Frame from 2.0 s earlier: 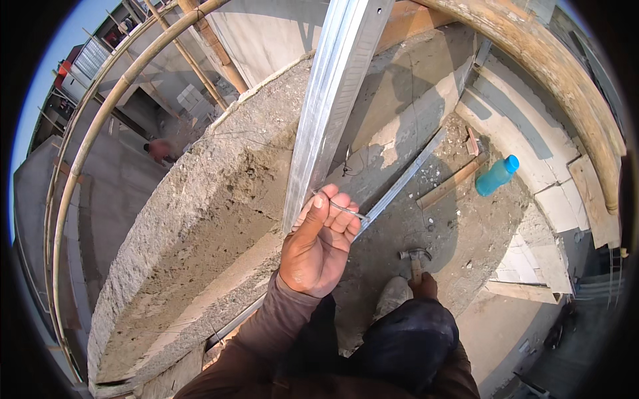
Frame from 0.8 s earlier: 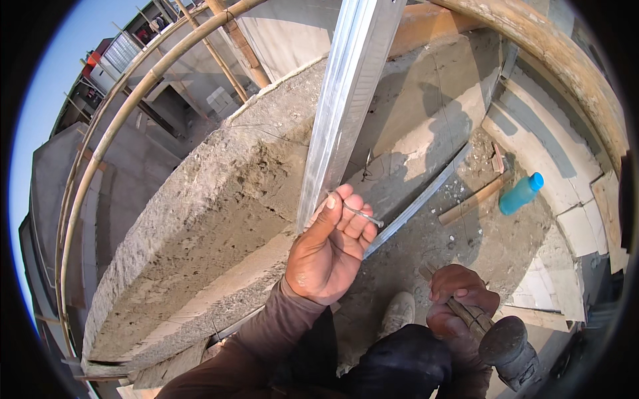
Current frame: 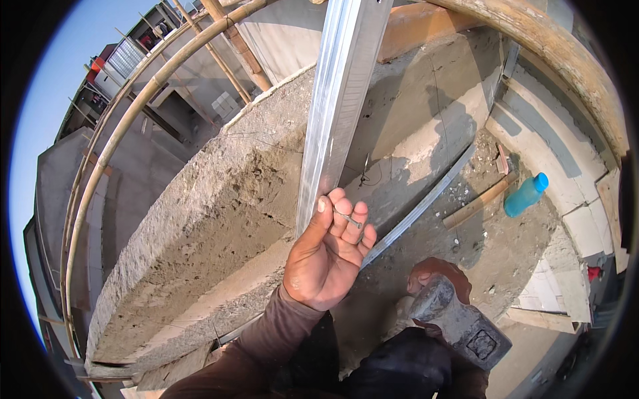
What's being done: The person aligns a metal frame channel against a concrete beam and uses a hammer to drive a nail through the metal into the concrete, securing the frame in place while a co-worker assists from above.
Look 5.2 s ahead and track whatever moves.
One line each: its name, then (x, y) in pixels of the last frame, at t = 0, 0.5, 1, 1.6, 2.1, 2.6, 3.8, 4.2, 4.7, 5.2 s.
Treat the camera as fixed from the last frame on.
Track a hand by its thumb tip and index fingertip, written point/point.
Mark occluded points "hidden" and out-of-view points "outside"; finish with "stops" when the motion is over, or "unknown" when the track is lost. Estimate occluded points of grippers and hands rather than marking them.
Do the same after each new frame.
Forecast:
claw hammer with wooden handle: (454, 319) (465, 335) (426, 311) (405, 292) (391, 247) (389, 222) (404, 286) (423, 304) (375, 243) (368, 242)
steel nail: (347, 218) (340, 216) (338, 216) (334, 214) (330, 210) (326, 206) (326, 206) (326, 206) hidden hidden
left hand: (322, 206)/(333, 192) (320, 206)/(334, 193) (316, 206)/(336, 193) (317, 204)/(343, 189) (317, 205)/(346, 188) (319, 234)/(340, 224) (306, 231)/(250, 137) (300, 232)/(251, 137) stops
right hand: (401, 300)/(419, 274) (427, 322)/(437, 291) (379, 287)/(394, 261) (374, 275)/(389, 254) (380, 260)/(387, 240) (389, 239)/(396, 226) (379, 274)/(393, 252) (378, 275)/(391, 252) (370, 256)/(381, 234) (366, 252)/(379, 230)

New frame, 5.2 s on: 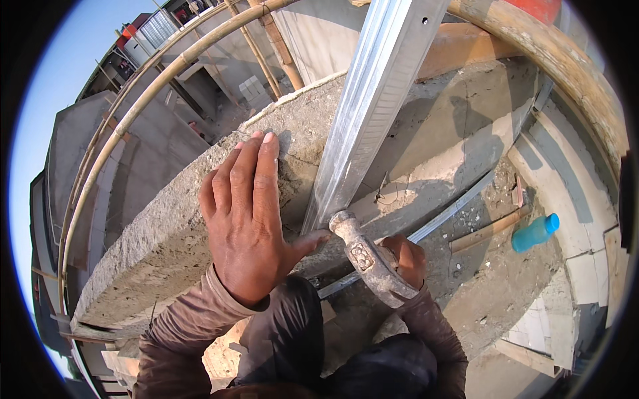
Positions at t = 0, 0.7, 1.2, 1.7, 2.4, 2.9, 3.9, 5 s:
claw hammer with wooden handle: (371, 259) (416, 302) (428, 305) (432, 312) stops
left hand: (307, 239)/(271, 135) (320, 242)/(267, 132) (319, 225)/(256, 135) (279, 288)/(265, 235) outside outside outside outside
right hand: (367, 267)/(384, 247) (411, 314)/(425, 311) (423, 321)/(437, 314) (448, 376)/(457, 376) (537, 376)/(538, 372) (515, 373)/(519, 364) (506, 385)/(508, 380) (522, 363)/(523, 364)

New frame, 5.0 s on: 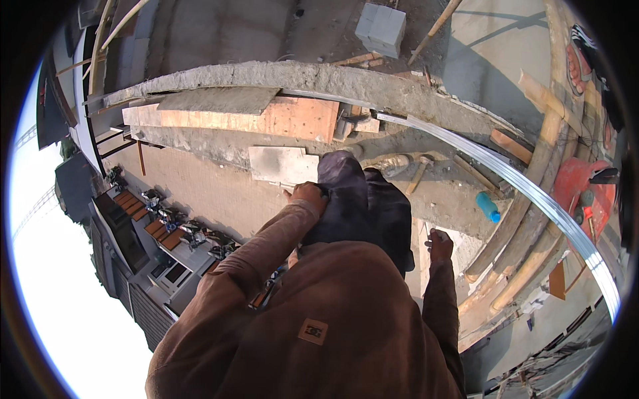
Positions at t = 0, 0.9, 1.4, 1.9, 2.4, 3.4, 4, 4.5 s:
claw hammer with wooden handle: (418, 174) (418, 174) (418, 174) (418, 174) (419, 168) (386, 196) (391, 179) (407, 197)
steel nail: hidden (351, 211) (377, 196) (362, 168) (370, 166) hidden (371, 187) (409, 134)
left hand: (325, 198)/(318, 195) (339, 211)/(337, 205) (383, 190)/(381, 193) (367, 160)/(366, 164) (378, 158)/(375, 163) (386, 165)/(385, 164) (370, 188)/(366, 185) (406, 140)/(405, 141)
right hand: (432, 229)/(431, 232) (372, 216)/(375, 204) (380, 202)/(370, 202) (398, 175)/(406, 178) (410, 173)/(415, 177) (377, 192)/(376, 192) (380, 190)/(382, 186) (399, 193)/(399, 193)

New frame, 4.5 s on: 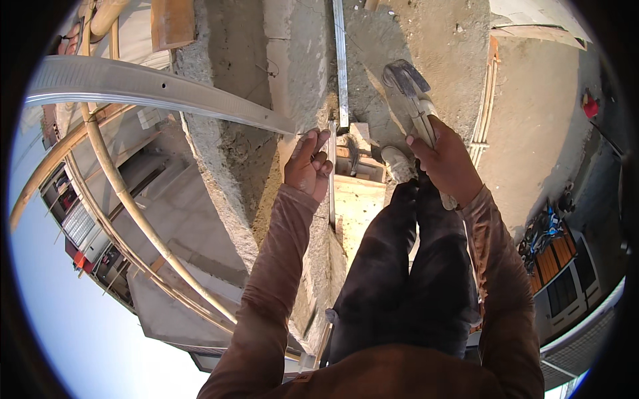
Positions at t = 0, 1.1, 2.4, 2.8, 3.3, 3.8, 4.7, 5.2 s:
claw hammer with wooden handle: (421, 118) (342, 156) (358, 151) (419, 149) (360, 155) (354, 151) (350, 152) (342, 147)
steel nail: (303, 136) (301, 118) (294, 121) (294, 121) (299, 122) (298, 119) (299, 125) (299, 118)
left hand: (314, 138)/(319, 136) (296, 120)/(301, 119) (293, 122)/(297, 119) (292, 123)/(296, 120) (297, 125)/(304, 123) (294, 122)/(302, 119) (286, 127)/(294, 123) (284, 124)/(294, 117)
right hand: (410, 142)/(417, 131) (337, 163)/(330, 167) (351, 159)/(336, 165) (411, 157)/(385, 150) (360, 166)/(350, 175) (356, 161)/(341, 168) (349, 160)/(336, 173) (350, 153)/(332, 164)

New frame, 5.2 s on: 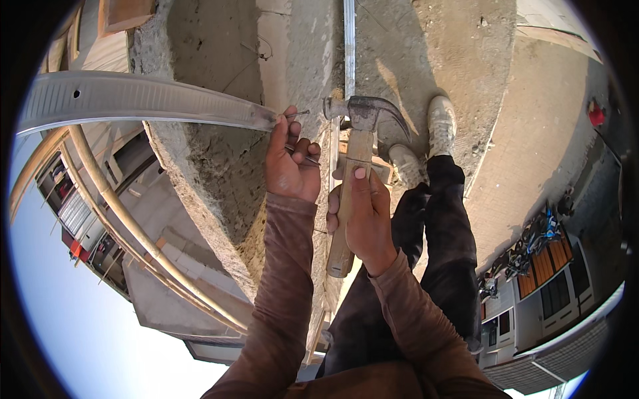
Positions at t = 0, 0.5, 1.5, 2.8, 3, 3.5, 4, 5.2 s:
claw hammer with wooden handle: (357, 162) (386, 160) (340, 184) (340, 178) (419, 184) (405, 182) (353, 178) (304, 179)
steel nail: (298, 114) (295, 115) (281, 120) (281, 120) (281, 120) (281, 120) (281, 120) hidden
left hand: (278, 120)/(291, 112) (276, 122)/(289, 113) (168, 173)/(135, 161) (223, 110)/(150, 115) (224, 111)/(152, 115) stops
right hand: (365, 166)/(339, 176) (397, 163)/(360, 171) (335, 186)/(319, 189) (347, 174)/(321, 180) (405, 175)/(377, 168) (380, 173)/(358, 169) (327, 176)/(318, 180) (300, 182)/(292, 193)

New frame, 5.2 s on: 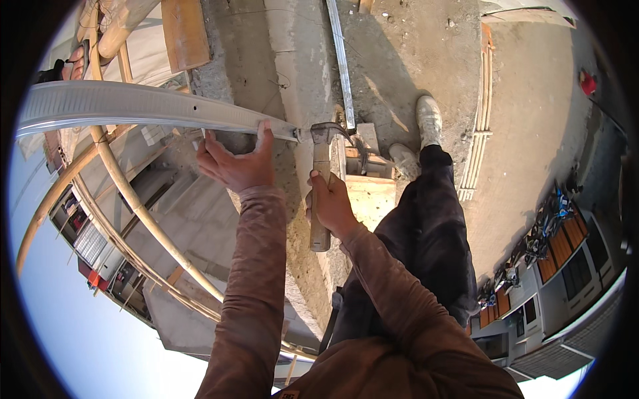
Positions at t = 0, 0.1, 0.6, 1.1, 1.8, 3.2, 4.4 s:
claw hammer with wooden handle: (321, 168) (329, 165) (332, 159) (387, 148) hidden hidden hidden
left hand: (263, 124)/(212, 129) (264, 126)/(211, 130) (265, 123)/(211, 128) (275, 129)/(218, 126) (264, 115)/(235, 116) (202, 119)/(184, 105) (253, 120)/(230, 118)
right hand: (319, 170)/(313, 180) (323, 170)/(317, 181) (325, 165)/(323, 179) (379, 151)/(382, 163) (387, 82)/(395, 86) (394, 97)/(394, 94) (393, 97)/(402, 92)

